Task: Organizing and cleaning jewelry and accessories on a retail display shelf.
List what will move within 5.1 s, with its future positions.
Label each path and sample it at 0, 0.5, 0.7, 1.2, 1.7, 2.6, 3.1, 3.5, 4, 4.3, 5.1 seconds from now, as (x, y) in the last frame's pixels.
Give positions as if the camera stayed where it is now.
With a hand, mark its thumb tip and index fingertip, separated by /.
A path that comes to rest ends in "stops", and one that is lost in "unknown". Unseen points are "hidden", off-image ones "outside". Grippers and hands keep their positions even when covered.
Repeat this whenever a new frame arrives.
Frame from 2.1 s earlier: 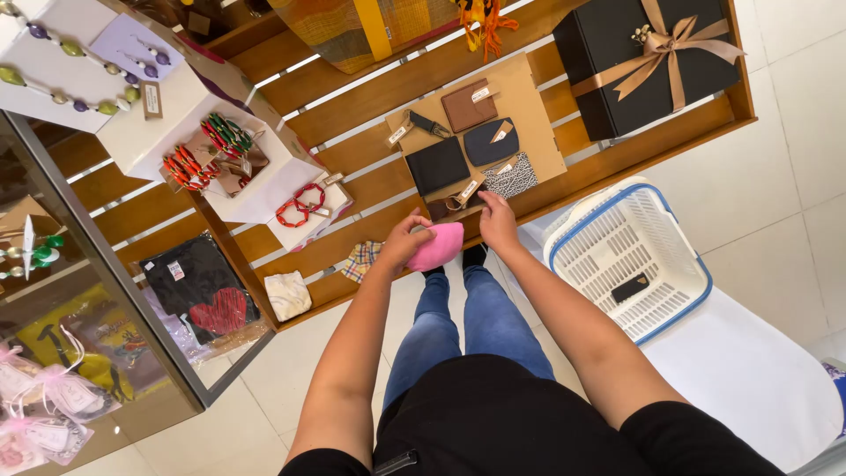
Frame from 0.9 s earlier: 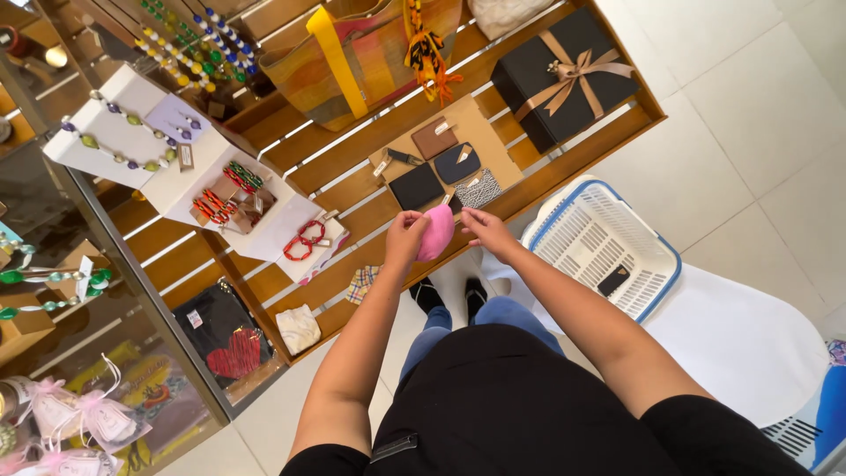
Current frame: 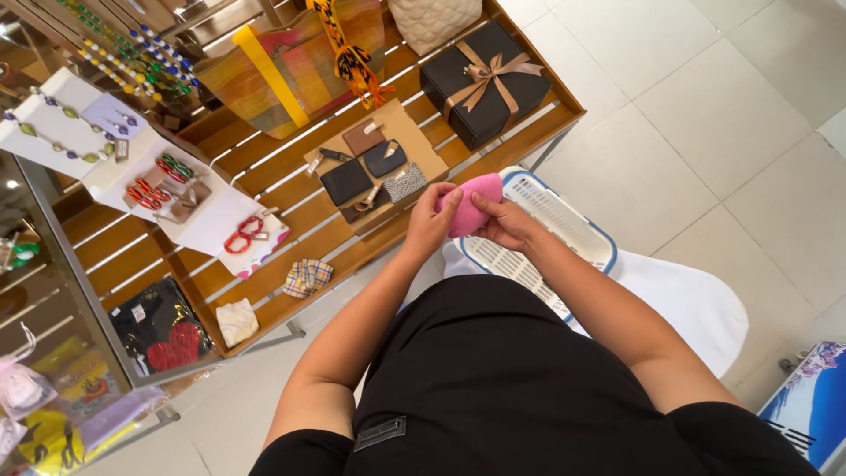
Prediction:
pink cleaning cloth: (475, 204) (536, 220) (551, 212) (523, 200) (521, 201) (530, 221) (521, 228) (507, 243) (506, 228) (495, 211) (528, 248)
slim black card holder: (558, 258) (558, 258) (558, 258) (558, 258) (558, 258) (558, 258) (548, 260) (540, 257) (546, 227) (532, 219) (529, 233)
left hand: (462, 193)/(457, 190) (548, 222)/(536, 185) (567, 224)/(564, 186) (526, 222)/(530, 175) (524, 215)/(520, 183) (532, 212)/(517, 211) (521, 222)/(510, 220) (508, 238)/(496, 235) (510, 228)/(500, 216) (498, 219)/(487, 196) (527, 270)/(525, 239)
right hand: (473, 196)/(471, 192) (526, 223)/(526, 216) (533, 219)/(536, 211) (517, 204)/(520, 198) (526, 207)/(528, 207) (551, 254)/(553, 257) (536, 261)/(554, 267) (529, 258)/(556, 260) (538, 227)/(554, 223) (534, 212)/(540, 211) (525, 241)/(523, 235)

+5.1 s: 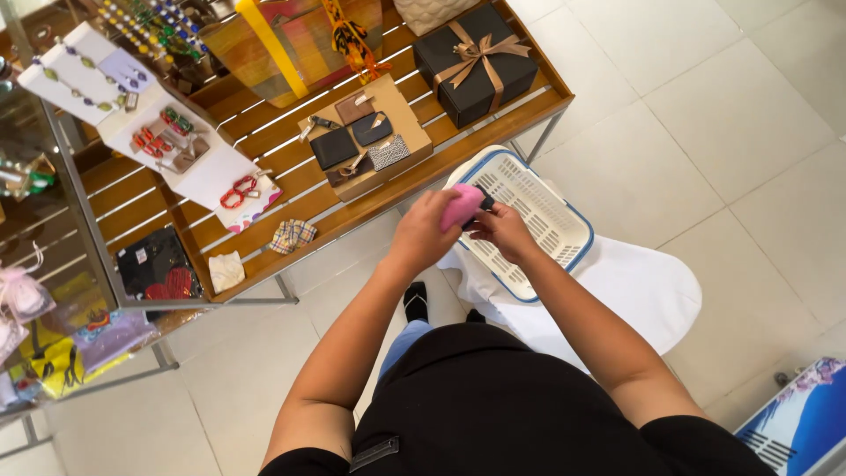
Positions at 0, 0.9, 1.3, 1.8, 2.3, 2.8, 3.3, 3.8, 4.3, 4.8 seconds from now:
pink cleaning cloth: (460, 206) (350, 192) (334, 195) (356, 203) (381, 168) (387, 157) (392, 135) (371, 132) stops
slim black card holder: (478, 205) (395, 206) (343, 214) (385, 179) (429, 145) (421, 137) (414, 132) (403, 136) (410, 139) (405, 132)
left hand: (456, 228)/(458, 197) (344, 201)/(343, 175) (328, 213)/(330, 186) (355, 203)/(357, 182) (379, 170)/(377, 156) (385, 159)/(380, 147) (393, 135)/(392, 123) (367, 133)/(366, 125) (365, 134)/(366, 125) (367, 141)/(368, 133)
right hand: (474, 212)/(474, 206) (405, 201)/(406, 196) (355, 211)/(357, 207) (396, 182)/(404, 182) (446, 148)/(446, 152) (434, 140)/(441, 136) (420, 140)/(432, 136) (410, 142)/(419, 138) (420, 133)/(417, 125) (404, 125)/(395, 117)

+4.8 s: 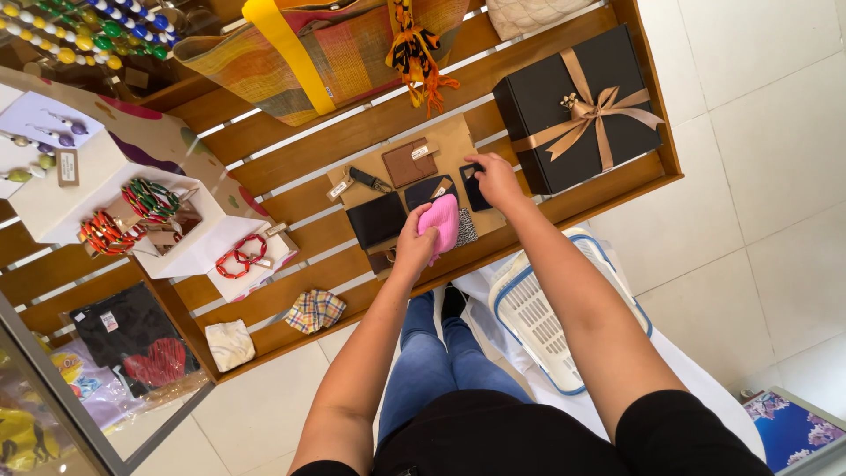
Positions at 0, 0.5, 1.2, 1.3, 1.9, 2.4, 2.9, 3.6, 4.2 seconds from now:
pink cleaning cloth: (440, 222) (447, 224) (505, 239) (512, 248) (490, 289) (341, 356) (237, 364) (245, 332) (238, 320)
plaid fabric pouch: (315, 311) (315, 311) (315, 311) (315, 311) (315, 311) (315, 311) (315, 311) (304, 287) (285, 301)
left hand: (432, 230)/(431, 206) (436, 233)/(438, 209) (519, 277)/(509, 247) (529, 294)/(514, 264) (509, 366)/(503, 330) (332, 419)/(314, 387) (221, 413)/(201, 384) (223, 359)/(236, 336) (219, 349)/(232, 334)
right hand: (476, 176)/(465, 161) (479, 211)/(483, 189) (522, 253)/(487, 264) (529, 259)/(512, 260) (485, 334)/(506, 301) (329, 406)/(340, 378) (284, 408)/(286, 385) (320, 297)/(331, 277) (295, 308)/(306, 277)

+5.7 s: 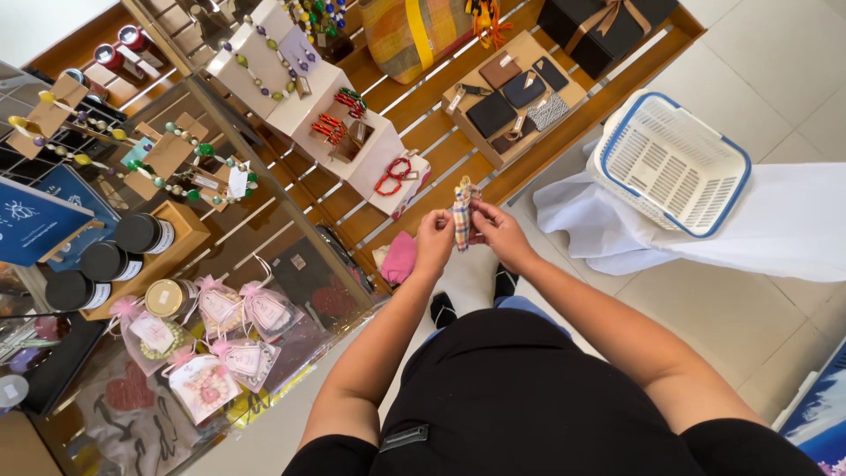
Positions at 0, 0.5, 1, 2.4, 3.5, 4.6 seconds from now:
plaid fabric pouch: (463, 214) (499, 200) (557, 220) (476, 132) (461, 153) (489, 187)
left hand: (456, 221)/(454, 221) (499, 210)/(500, 213) (549, 225)/(550, 224) (486, 145)/(467, 126) (459, 155)/(458, 151) (489, 200)/(493, 191)
right hand: (472, 213)/(470, 201) (502, 214)/(507, 187) (561, 210)/(553, 213) (469, 144)/(471, 148) (463, 156)/(463, 159) (496, 193)/(490, 185)

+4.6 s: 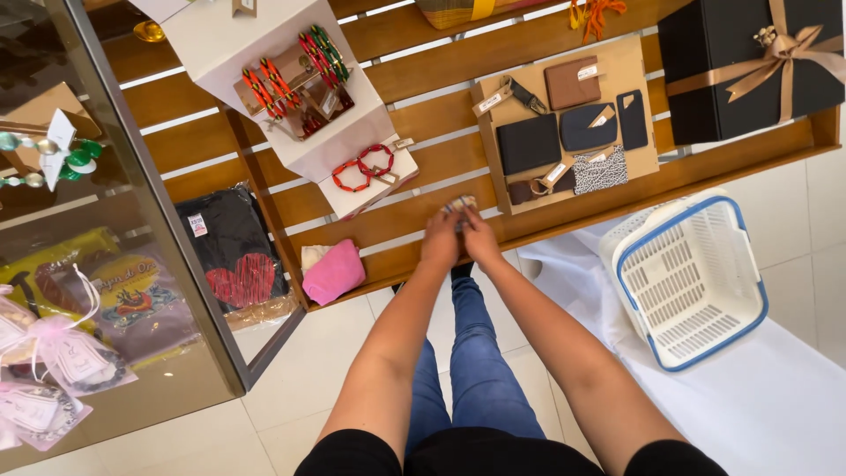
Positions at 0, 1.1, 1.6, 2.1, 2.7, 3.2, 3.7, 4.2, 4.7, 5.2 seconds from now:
plaid fabric pouch: (459, 212) (410, 249) (478, 231) (407, 244) (409, 240) (430, 222) (454, 174) (428, 98) (398, 61) (373, 45)
left hand: (451, 229)/(462, 217) (393, 262)/(403, 251) (468, 251)/(480, 237) (389, 253)/(398, 242) (397, 258)/(408, 241) (411, 243)/(428, 224) (441, 201)/(442, 166) (422, 119)/(423, 98) (402, 81)/(397, 67) (385, 59)/(365, 44)
right hand: (464, 224)/(462, 205) (434, 252)/(414, 244) (495, 245)/(481, 225) (435, 255)/(417, 237) (426, 254)/(416, 235) (426, 235)/(433, 213) (456, 196)/(450, 167) (440, 125)/(438, 102) (420, 90)/(410, 71) (413, 79)/(413, 63)

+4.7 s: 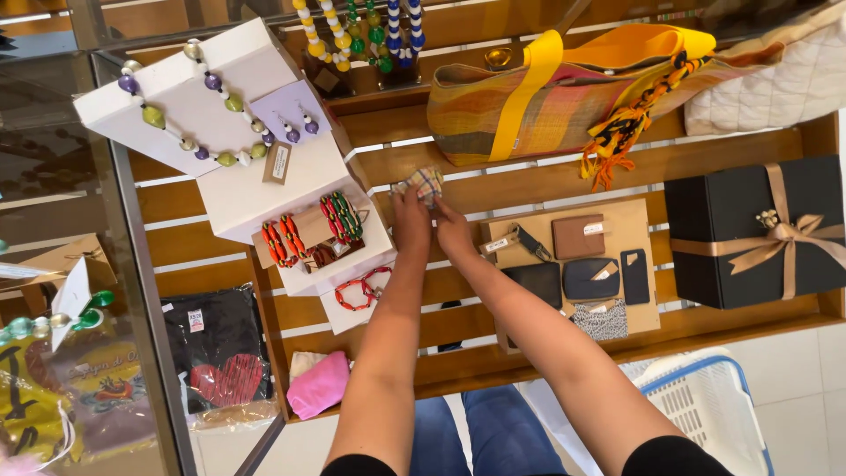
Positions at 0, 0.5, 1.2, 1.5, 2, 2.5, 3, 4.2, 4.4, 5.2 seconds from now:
pink cleaning cloth: (317, 385) (317, 385) (317, 385) (317, 385) (317, 385) (317, 385) (317, 385) (317, 385) (317, 385) (341, 336)
plaid fabric pouch: (419, 186) (398, 165) (459, 239) (440, 285) (368, 340) (370, 349) stops
left hand: (420, 203)/(418, 189) (407, 179)/(389, 164) (455, 249)/(453, 237) (425, 300)/(435, 286) (356, 362)/(362, 350) outside/(383, 469) outside outside (336, 453)/(340, 438) (328, 333)/(324, 320)
right hand: (437, 221)/(430, 199) (431, 213)/(433, 193) (461, 278)/(465, 250) (441, 310)/(434, 294) (379, 380)/(370, 362) (382, 457)/(382, 426) outside outside outside (359, 371)/(356, 360)

